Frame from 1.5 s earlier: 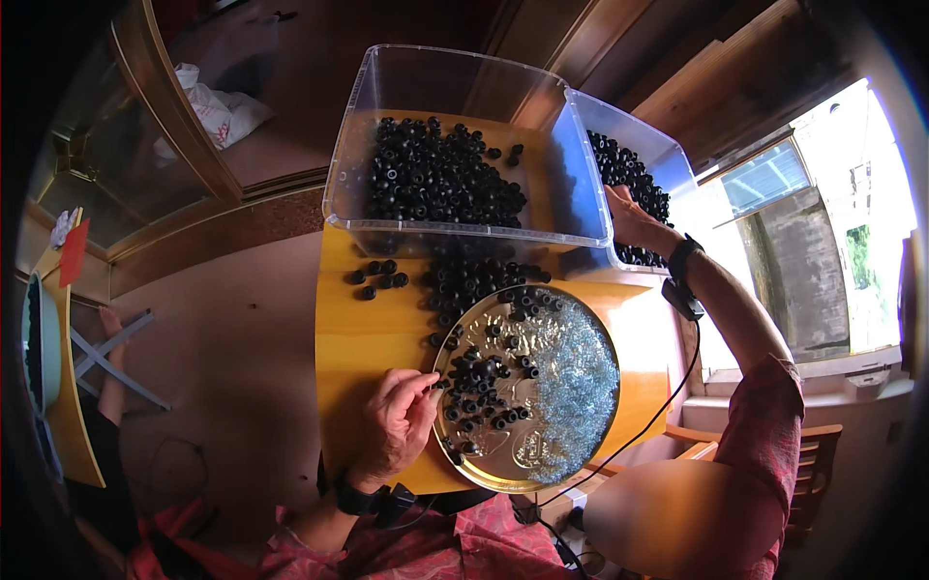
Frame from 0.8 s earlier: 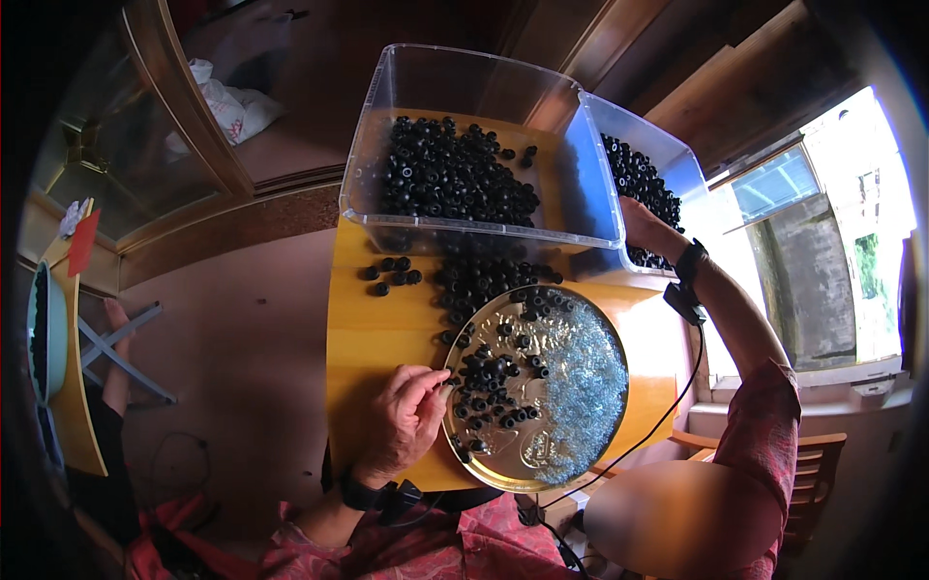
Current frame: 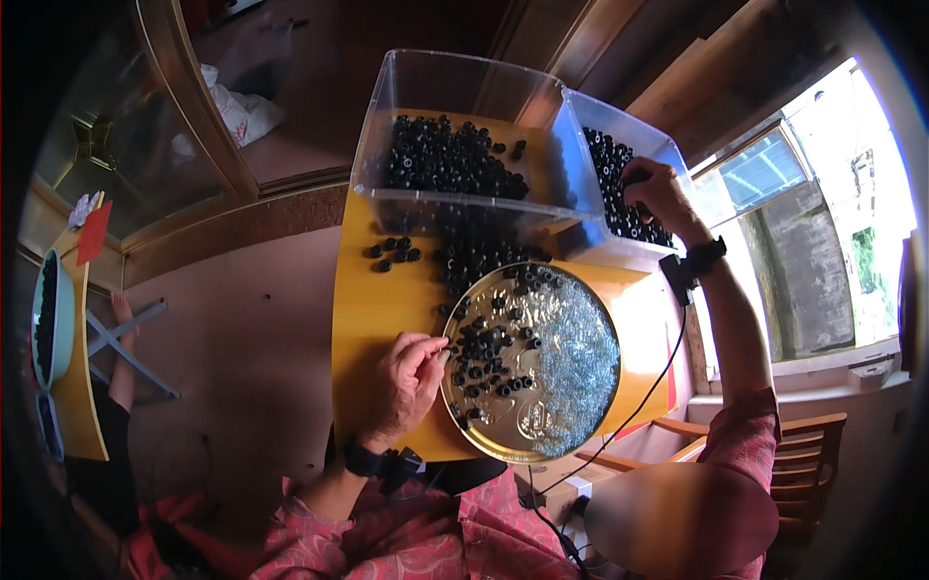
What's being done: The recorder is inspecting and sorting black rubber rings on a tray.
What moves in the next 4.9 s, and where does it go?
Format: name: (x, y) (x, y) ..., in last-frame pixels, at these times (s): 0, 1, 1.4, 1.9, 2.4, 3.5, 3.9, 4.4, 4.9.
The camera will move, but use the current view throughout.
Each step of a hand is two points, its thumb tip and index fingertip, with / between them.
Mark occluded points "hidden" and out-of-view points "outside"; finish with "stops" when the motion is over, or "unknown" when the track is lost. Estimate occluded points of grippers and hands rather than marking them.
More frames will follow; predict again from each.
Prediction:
handful of black rubber rings: (636, 186) (465, 335) hidden hidden hidden hidden hidden hidden hidden
handful of black rubber rings: hidden hidden hidden hidden hidden hidden (611, 204) (634, 194) (533, 328)
right hand: (627, 196)/(624, 182) (474, 345)/(464, 321) (491, 337)/(481, 314) (618, 213)/(631, 224) (619, 231)/(602, 225) (595, 224)/(586, 214) (600, 220)/(599, 215) (630, 203)/(627, 194) (526, 348)/(519, 334)

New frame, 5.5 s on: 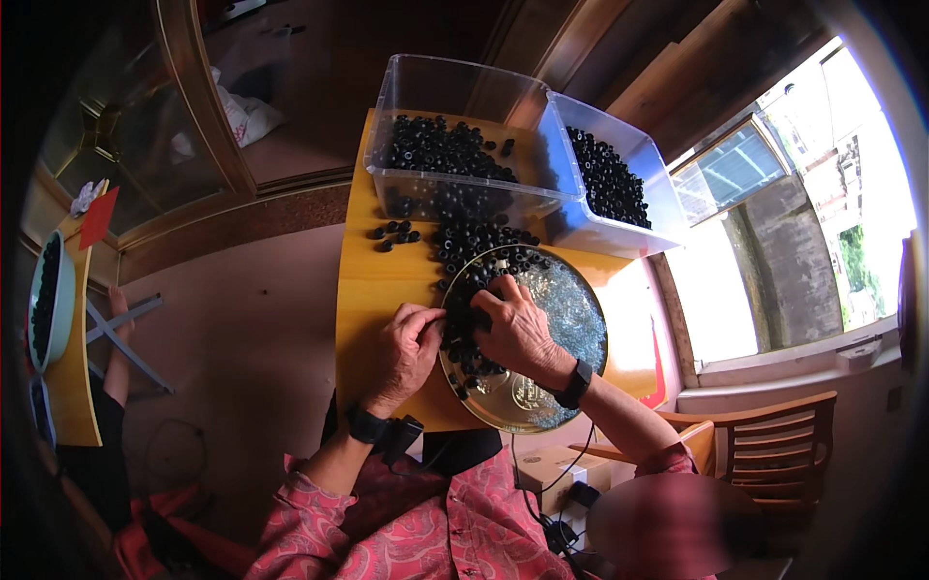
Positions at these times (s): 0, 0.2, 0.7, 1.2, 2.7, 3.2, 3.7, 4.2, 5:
handful of black rubber rings: hidden hidden hidden hidden hidden (604, 189) (537, 278) (468, 323) hidden
right hand: (482, 329)/(478, 306) (485, 330)/(479, 304) (565, 243)/(560, 240) (586, 209)/(569, 189) (579, 205)/(568, 201) (599, 190)/(598, 187) (530, 296)/(529, 282) (475, 331)/(473, 312) (504, 313)/(497, 306)

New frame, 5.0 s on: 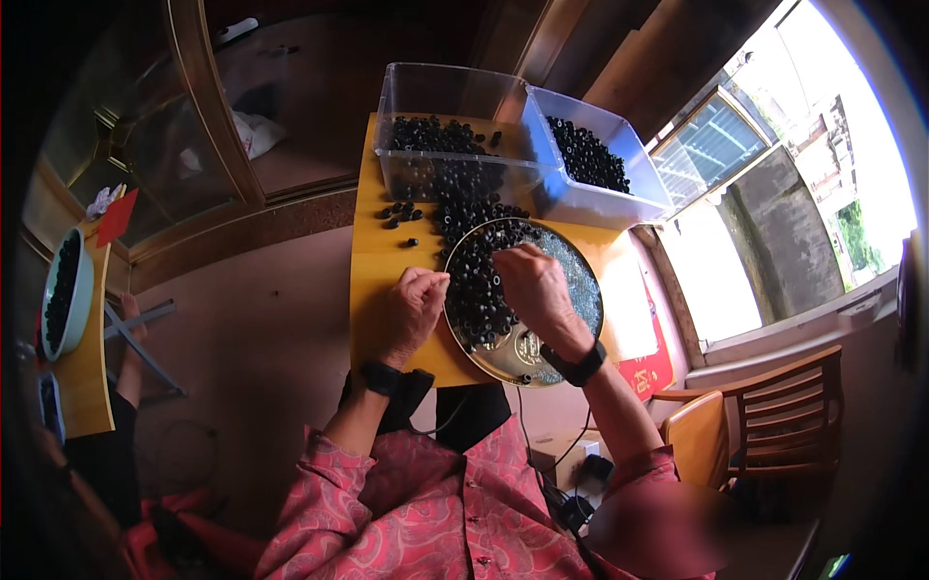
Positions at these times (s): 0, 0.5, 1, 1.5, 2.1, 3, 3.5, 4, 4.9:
left hand: (445, 283)/(445, 278) (399, 242)/(402, 230) (414, 236)/(409, 228) (411, 266)/(409, 258) (436, 377)/(442, 375) (505, 423)/(511, 402) (526, 467)/(536, 459) (490, 416)/(492, 414) (490, 396)/(496, 387)
right hand: (499, 270)/(493, 266) (563, 397)/(560, 392) (525, 434)/(525, 430) (533, 390)/(536, 383) (517, 374)/(523, 368) (713, 353)/(711, 346) (654, 321)/(646, 309) (535, 352)/(539, 346) (542, 360)/(543, 357)

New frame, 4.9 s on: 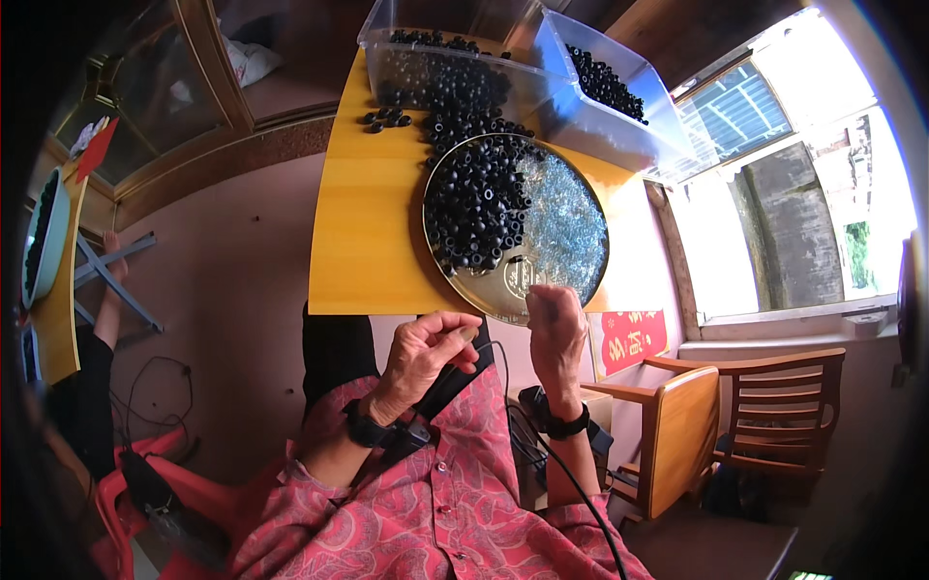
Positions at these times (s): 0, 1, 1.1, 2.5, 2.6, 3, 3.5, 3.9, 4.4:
black rubber ring: hidden (498, 324) (498, 324) (489, 333) (488, 333) (489, 342) (484, 345) (480, 342) (480, 339)
left hand: (469, 331)/(478, 322) (492, 323)/(496, 316) (492, 323)/(496, 316) (476, 328)/(489, 314) (476, 328)/(489, 318) (480, 337)/(493, 329) (472, 336)/(490, 330) (465, 331)/(483, 328) (464, 329)/(482, 328)
right hand: (535, 296)/(537, 292) (512, 327)/(501, 333) (510, 328)/(500, 334) (500, 345)/(507, 341) (500, 347)/(508, 342) (499, 353)/(508, 349) (499, 347)/(497, 350) stops

